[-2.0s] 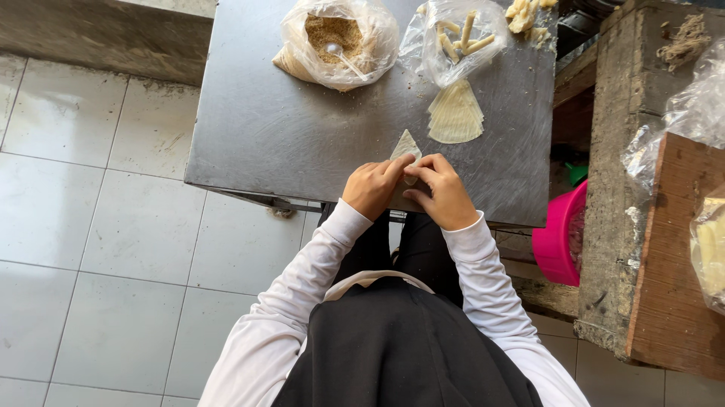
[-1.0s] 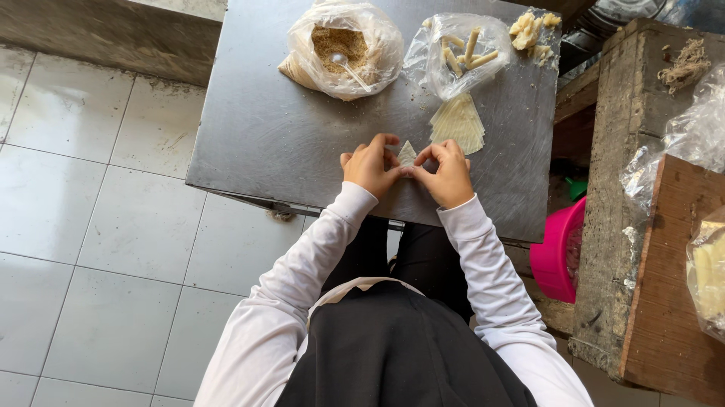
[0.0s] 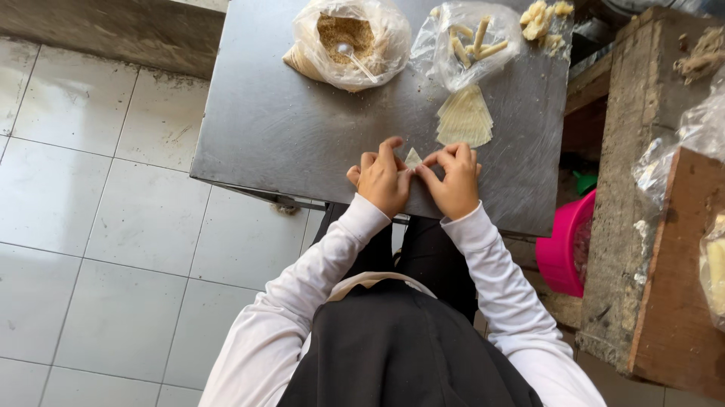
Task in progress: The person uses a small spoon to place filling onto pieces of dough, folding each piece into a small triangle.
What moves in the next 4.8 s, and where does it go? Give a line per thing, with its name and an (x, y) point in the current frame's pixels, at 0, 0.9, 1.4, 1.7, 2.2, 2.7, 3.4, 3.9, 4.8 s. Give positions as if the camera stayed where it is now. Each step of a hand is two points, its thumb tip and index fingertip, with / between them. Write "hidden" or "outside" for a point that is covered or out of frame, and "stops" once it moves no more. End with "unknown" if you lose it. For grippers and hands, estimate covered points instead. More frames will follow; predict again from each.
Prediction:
small clear plastic spoon: (355, 59) (355, 59) (345, 49) (351, 42) (380, 44) (483, 123) (484, 122) (343, 61) (343, 61)
triangular dough wrapper: (412, 162) (482, 25) hidden hidden hidden hidden hidden hidden hidden
left hand: (407, 172)/(398, 139) (443, 142)/(433, 102) (446, 151)/(442, 148) (446, 151)/(444, 145) (443, 142)/(440, 125) (437, 137)/(432, 106) (442, 137)/(438, 105) (445, 138)/(448, 111) (453, 148)/(463, 117)
right hand: (418, 168)/(427, 162) (468, 18)/(481, 13) (355, 49)/(347, 43) (366, 25)/(359, 35) (420, 26)/(405, 35) (527, 114)/(513, 115) (523, 118)/(515, 115) (397, 66)/(398, 33) (462, 142)/(467, 132)

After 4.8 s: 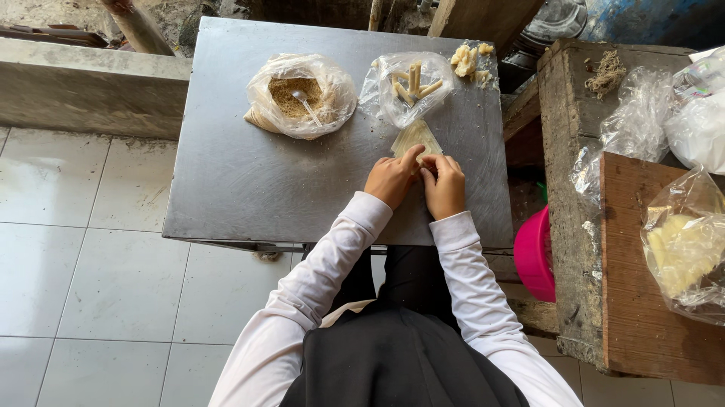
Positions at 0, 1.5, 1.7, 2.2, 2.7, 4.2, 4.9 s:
left hand: (417, 175)/(420, 146) (411, 152)/(403, 140) (407, 149)/(407, 138) (405, 148)/(408, 137) (397, 140)/(392, 123) (414, 163)/(405, 149) (422, 159)/(414, 149)
right hand: (423, 168)/(426, 159) (417, 153)/(425, 148) (416, 159)/(422, 150) (417, 154)/(422, 148) (412, 135)/(425, 130) (308, 132)/(303, 124) (318, 76)/(317, 84)

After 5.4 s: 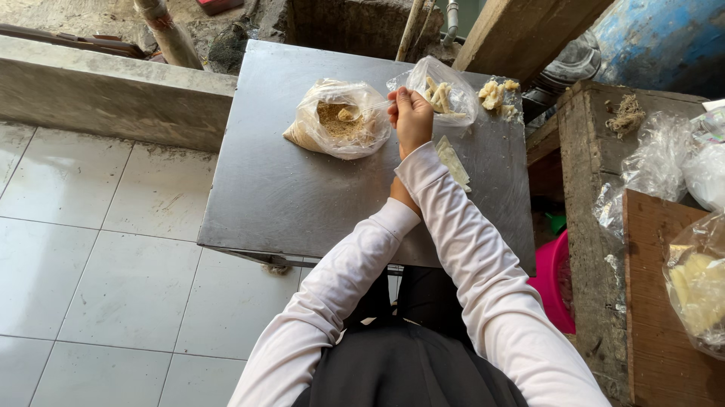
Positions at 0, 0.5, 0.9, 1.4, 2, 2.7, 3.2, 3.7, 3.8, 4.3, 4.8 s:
small clear plastic spoon: (367, 110) (441, 118) (508, 143) (483, 186) (444, 210) (464, 195) (350, 123) stops
triangular dough wrapper: (451, 161) (451, 161) (461, 172) (437, 213) (434, 215) (434, 215) (434, 215) (435, 213) (435, 213) (433, 209) (430, 205)
left hand: (436, 177)/(427, 168) (434, 185)/(421, 161) (470, 179)/(469, 159) (425, 214)/(419, 189) (413, 224)/(408, 202) (411, 219)/(411, 202) (418, 222)/(417, 200) (427, 225)/(425, 201) (427, 225)/(425, 201) (422, 235)/(430, 208) (426, 222)/(430, 207)
right hand: (402, 88)/(390, 99) (490, 105)/(476, 113) (563, 139)/(546, 144) (534, 176)/(521, 183) (481, 200)/(469, 205) (508, 196)/(496, 196) (440, 142)/(440, 130) (449, 224)/(454, 224) (445, 221)/(449, 219) (435, 225)/(432, 218) (435, 221)/(433, 215)

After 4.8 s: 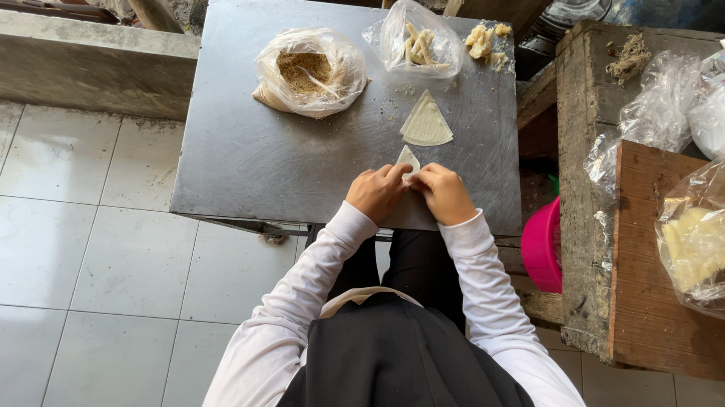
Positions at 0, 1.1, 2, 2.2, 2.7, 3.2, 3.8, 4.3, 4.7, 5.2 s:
small clear plastic spoon: (318, 83) (318, 83) (318, 83) (318, 83) (318, 83) (318, 83) (315, 65) (332, 72) (405, 67) (447, 129)
triangular dough wrapper: (408, 167) (410, 166) (409, 166) (408, 159) (443, 59) hidden hidden hidden hidden hidden
left hand: (404, 185)/(407, 169) (404, 173)/(404, 160) (401, 159)/(386, 125) (397, 135)/(387, 102) (417, 128)/(408, 110) (415, 138)/(410, 117) (420, 145)/(415, 130) (419, 145)/(415, 134) (413, 132)/(411, 106) (410, 133)/(402, 104)
right hand: (415, 184)/(412, 177) (414, 179)/(418, 173) (409, 158)/(421, 152) (404, 136)/(415, 135) (445, 59)/(446, 62) (362, 41)/(377, 29) (323, 58)/(320, 56) (359, 46)/(348, 59) (443, 51)/(430, 58) (479, 117)/(465, 122)

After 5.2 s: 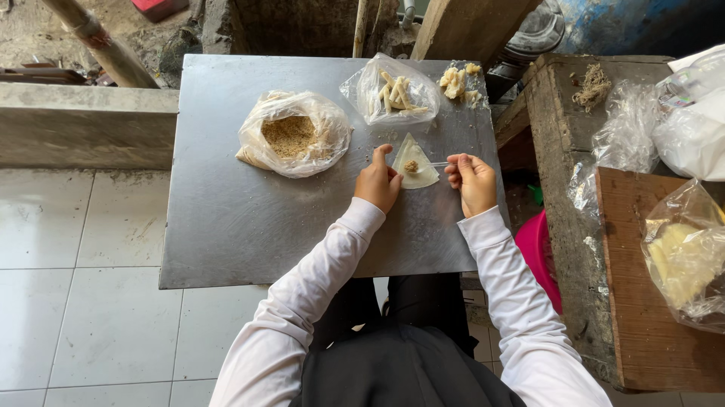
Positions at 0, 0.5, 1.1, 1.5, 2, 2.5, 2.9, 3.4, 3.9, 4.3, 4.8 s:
small clear plastic spoon: (433, 165) (435, 170) (323, 125) (300, 143) stops
left hand: (398, 176)/(389, 149) (397, 174)/(389, 147) (400, 175)/(391, 147) (401, 173)/(397, 148) (409, 173)/(408, 148) (407, 174)/(413, 148) (409, 172)/(415, 158) (402, 167)/(406, 151) stops
right hand: (464, 155)/(451, 160) (464, 166)/(456, 167) (349, 131)/(343, 128) (437, 163)/(444, 159) (426, 174)/(430, 172) (420, 178)/(417, 171) (419, 179)/(418, 168) (416, 170)/(419, 161) (411, 173)/(419, 165) (414, 166)/(420, 161) (416, 162)/(422, 158)

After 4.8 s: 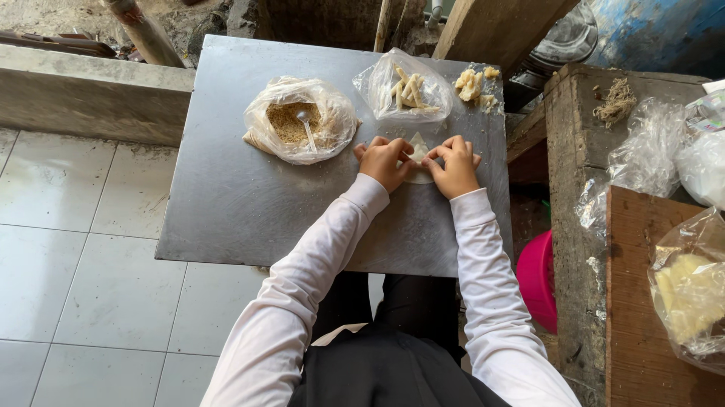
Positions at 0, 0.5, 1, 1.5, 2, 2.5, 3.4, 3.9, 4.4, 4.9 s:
small clear plastic spoon: (307, 128) (307, 128) (307, 128) (307, 128) (307, 128) (307, 128) (307, 128) (307, 128) (301, 127) (306, 110)
triangular dough wrapper: (418, 157) (416, 159) (412, 163) (412, 154) (413, 92) stops
left hand: (412, 162)/(410, 150) (408, 161)/(411, 152) (411, 177)/(411, 140) (411, 181)/(401, 133) (408, 179)/(393, 138) (397, 178)/(394, 151) (404, 186)/(397, 156) (410, 172)/(410, 163) (411, 180)/(411, 172) (415, 184)/(414, 176)
right hand: (423, 162)/(429, 158) (421, 165)/(425, 159) (421, 171)/(424, 162) (411, 137)/(419, 137) (425, 94)/(434, 84) (434, 180)/(439, 178) (443, 176)/(436, 174) (340, 164)/(328, 144) (305, 134)/(303, 129) (320, 109)/(320, 103)

